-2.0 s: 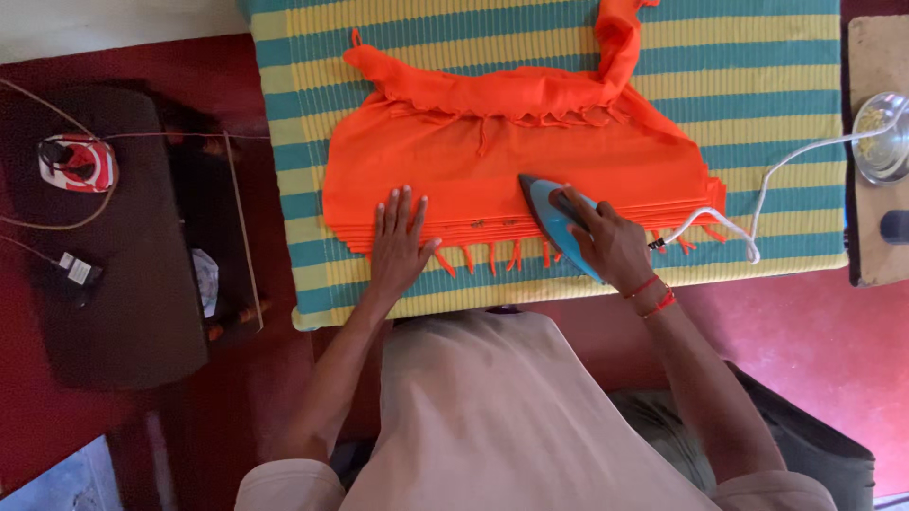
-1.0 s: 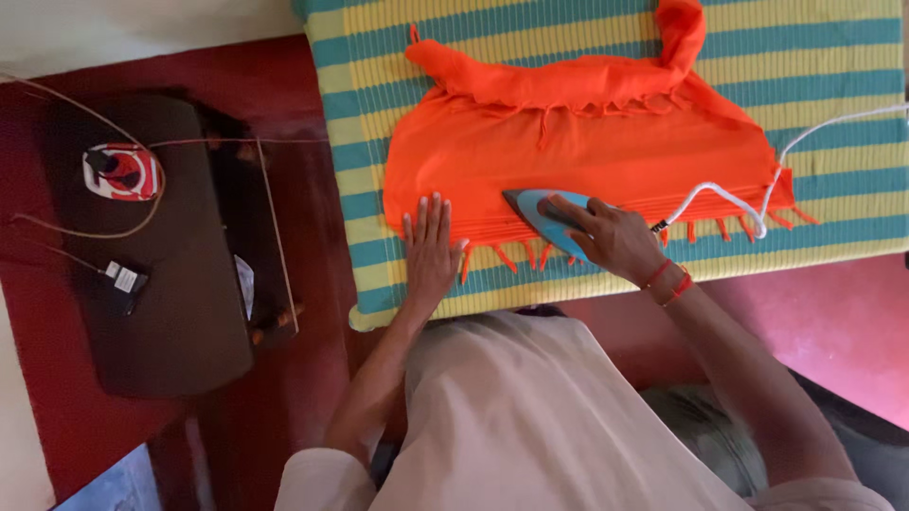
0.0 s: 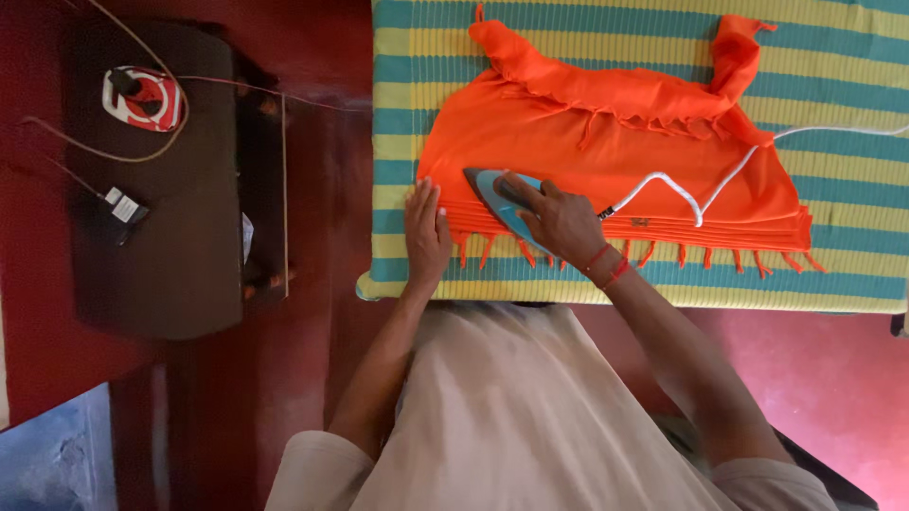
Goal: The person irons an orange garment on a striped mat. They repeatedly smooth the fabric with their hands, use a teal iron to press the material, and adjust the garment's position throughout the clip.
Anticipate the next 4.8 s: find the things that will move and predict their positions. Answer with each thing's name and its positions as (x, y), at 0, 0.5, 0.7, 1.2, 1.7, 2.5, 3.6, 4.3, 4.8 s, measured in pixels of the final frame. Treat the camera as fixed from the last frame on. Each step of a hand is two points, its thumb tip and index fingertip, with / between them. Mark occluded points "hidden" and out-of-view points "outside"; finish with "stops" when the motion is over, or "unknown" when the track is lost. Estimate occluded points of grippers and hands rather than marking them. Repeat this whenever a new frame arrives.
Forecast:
teal clothes iron: (513, 203) (492, 200) (483, 191) (468, 207) (503, 227) (838, 395) outside outside outside
orange fringed cloth: (608, 160) (608, 160) (608, 160) (608, 160) (608, 160) (608, 160) (608, 160) (615, 179) (605, 190)
left hand: (441, 210)/(436, 186) (429, 201)/(419, 174) (421, 203)/(410, 176) (404, 202)/(400, 174) (418, 205)/(403, 173) (581, 234)/(582, 210) (735, 277)/(750, 219) (740, 284)/(761, 231) (740, 289)/(756, 238)
right hand: (521, 218)/(510, 178) (497, 216)/(488, 173) (489, 210)/(481, 166) (473, 221)/(455, 179) (509, 243)/(507, 195) (859, 394)/(888, 411) outside (837, 244)/(837, 235) (794, 232)/(800, 219)

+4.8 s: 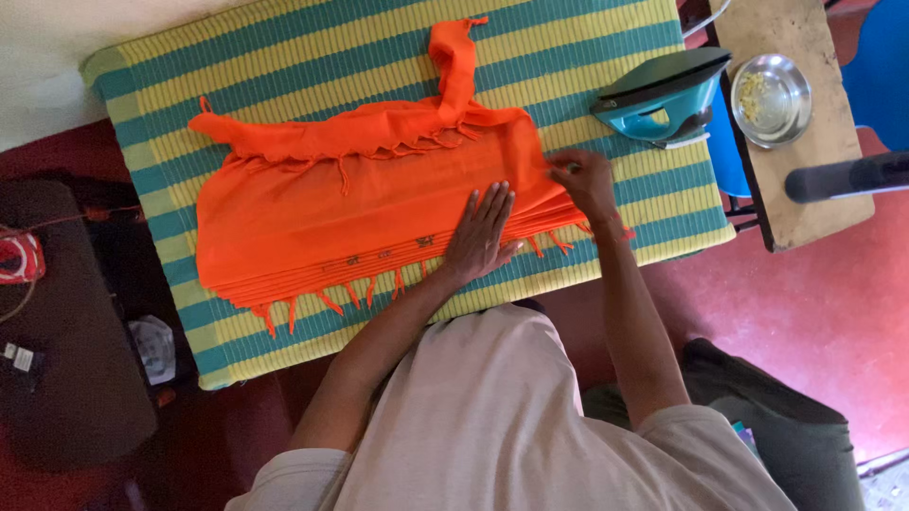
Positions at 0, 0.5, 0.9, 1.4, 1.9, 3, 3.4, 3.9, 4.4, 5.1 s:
orange fringed cloth: (381, 199) (383, 192) (373, 187) (372, 191) (363, 193) (341, 157) (349, 153) (351, 138) (353, 138) (345, 140)
left hand: (523, 243)/(509, 192) (522, 242)/(518, 191) (523, 237)/(522, 188) (521, 233)/(517, 183) (430, 207)/(418, 184) (90, 107)/(63, 99) (189, 196)/(161, 199) (154, 191)/(142, 194) (162, 188)/(167, 200) (152, 192)/(158, 194)
right hand: (549, 172)/(551, 159) (568, 189)/(574, 174) (557, 188)/(571, 187) (560, 173)/(571, 168) (526, 168)/(532, 162) outside (480, 103)/(486, 84) (517, 63)/(521, 70) (508, 76)/(516, 82) (517, 78)/(517, 88)

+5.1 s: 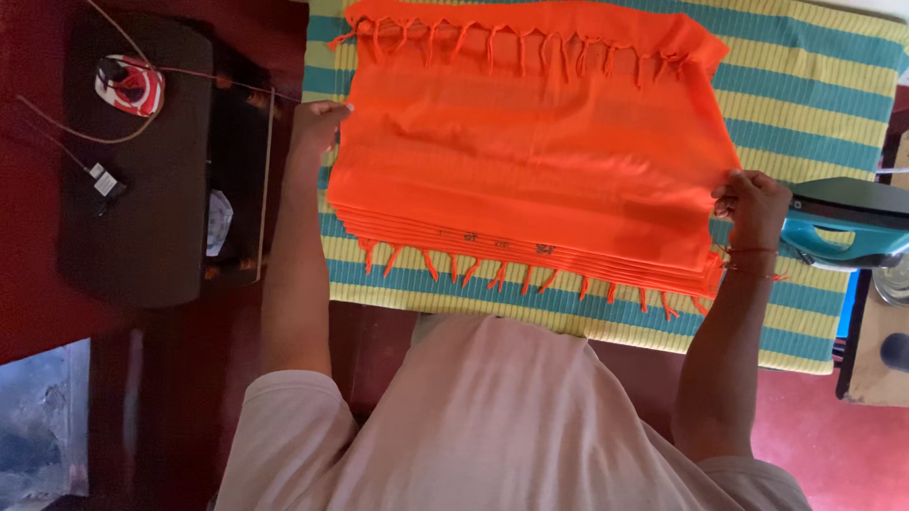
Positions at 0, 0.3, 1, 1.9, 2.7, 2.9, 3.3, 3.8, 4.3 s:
orange fringed cloth: (528, 142) (525, 144) (525, 150) (523, 154) (517, 154) (520, 162) (521, 161) (520, 166) (523, 154)
left hand: (349, 107)/(350, 111) (347, 103)/(346, 98) (327, 136)/(328, 145) (331, 176)/(327, 176) (330, 179)/(327, 178) (337, 181)/(331, 185) (330, 184)/(326, 189) (337, 187)/(333, 186) (454, 199)/(446, 193)
right hand: (736, 172)/(728, 180) (730, 173)/(721, 178) (741, 208)/(732, 214) (711, 249)/(706, 251) (708, 251)/(701, 261) (710, 258)/(704, 268) (707, 263)/(702, 269) (700, 256)/(702, 263) (591, 231)/(594, 222)

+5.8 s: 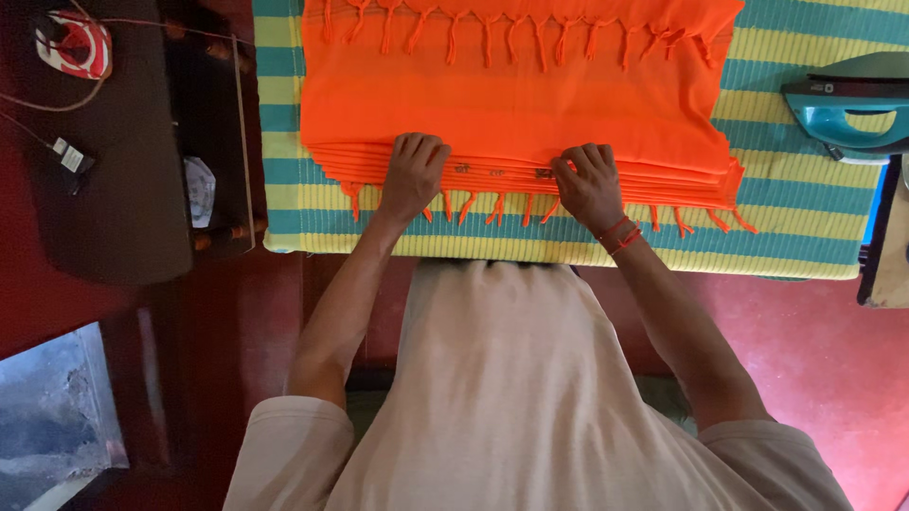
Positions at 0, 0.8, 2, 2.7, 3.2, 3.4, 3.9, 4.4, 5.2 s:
orange fringed cloth: (511, 88) (512, 97) (526, 97) (520, 104) (508, 102) (508, 105) (505, 102) (506, 99) (496, 107)
left hand: (436, 157)/(444, 147) (435, 164)/(436, 149) (580, 184)/(586, 168) (613, 186)/(623, 171) (615, 185)/(619, 177) (621, 187)/(627, 177) (640, 194)/(650, 185) (629, 197)/(645, 178) (460, 204)/(458, 191)
right hand: (555, 168)/(556, 165) (551, 171)/(555, 165) (643, 181)/(645, 172) (691, 191)/(694, 181) (718, 194)/(720, 192) (723, 194)/(727, 190) (733, 194)/(735, 188) (745, 199)/(744, 190) (696, 177)/(685, 169)

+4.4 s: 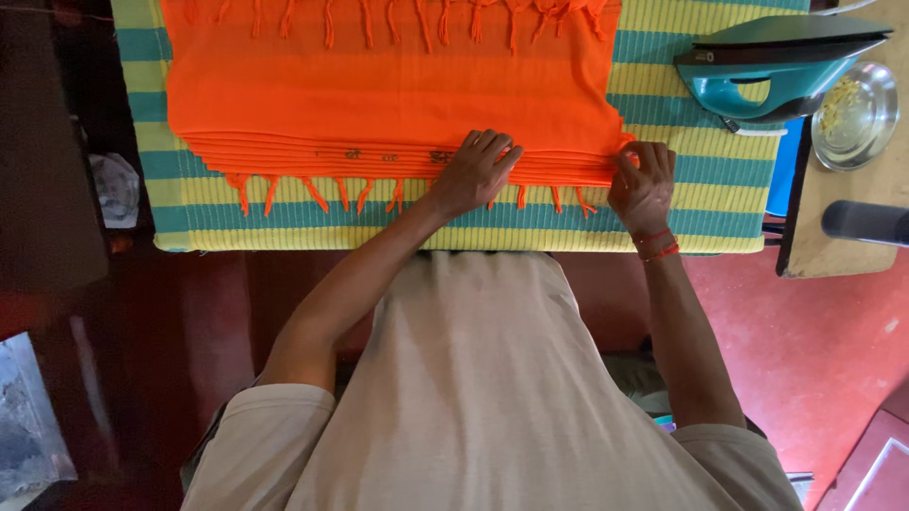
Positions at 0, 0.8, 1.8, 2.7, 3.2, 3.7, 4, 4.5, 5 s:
teal clothes iron: (771, 72) (771, 72) (771, 72) (771, 72) (771, 72) (762, 36) (644, 130) (640, 124) (572, 131)
left hand: (506, 171)/(517, 150) (331, 186)/(325, 172) (228, 149)/(202, 108) (467, 178)/(458, 120) (491, 181)/(478, 118) (523, 192)/(509, 130) (493, 191)/(463, 130) (490, 199)/(463, 138) (487, 198)/(463, 143)
right hand: (623, 168)/(617, 158) (573, 147)/(560, 139) (531, 162)/(581, 133) (617, 172)/(661, 145) (738, 152)/(810, 142) (770, 66)/(804, 63) (654, 136)/(679, 99) (630, 131)/(641, 70) (567, 139)/(559, 86)

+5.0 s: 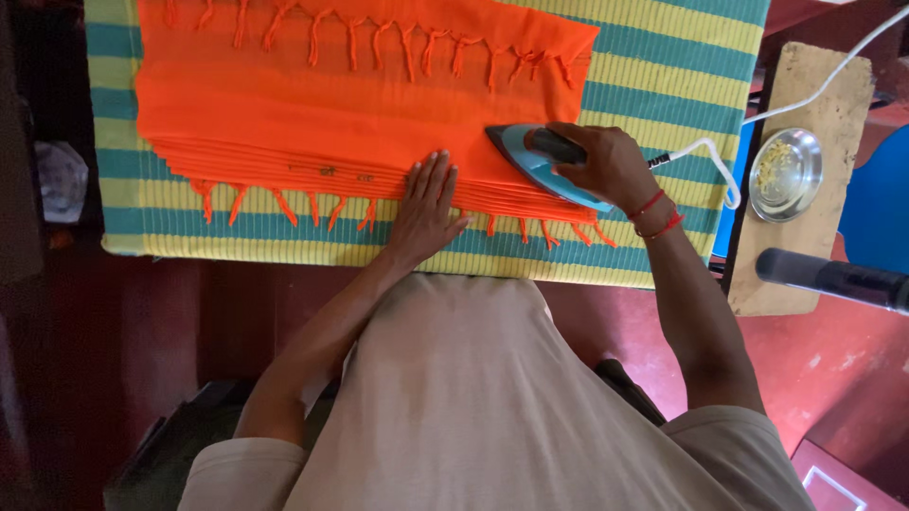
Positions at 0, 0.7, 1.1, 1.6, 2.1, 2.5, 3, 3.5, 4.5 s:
teal clothes iron: (551, 160) (548, 177) (542, 179) (549, 171) (549, 189) (541, 183) (536, 174) (543, 173) (557, 186)
left hand: (472, 218)/(452, 164) (464, 214)/(450, 164) (469, 213)/(452, 163) (466, 213)/(453, 165) (466, 213)/(454, 166) (465, 213)/(452, 167) (462, 213)/(457, 165) outside outside
right hand: (554, 171)/(550, 123) (551, 184)/(558, 142) (547, 183)/(560, 143) (555, 182)/(572, 145) (557, 190)/(571, 152) (548, 189)/(559, 149) (545, 180)/(560, 139) (557, 171)/(569, 128) (557, 178)/(570, 137)

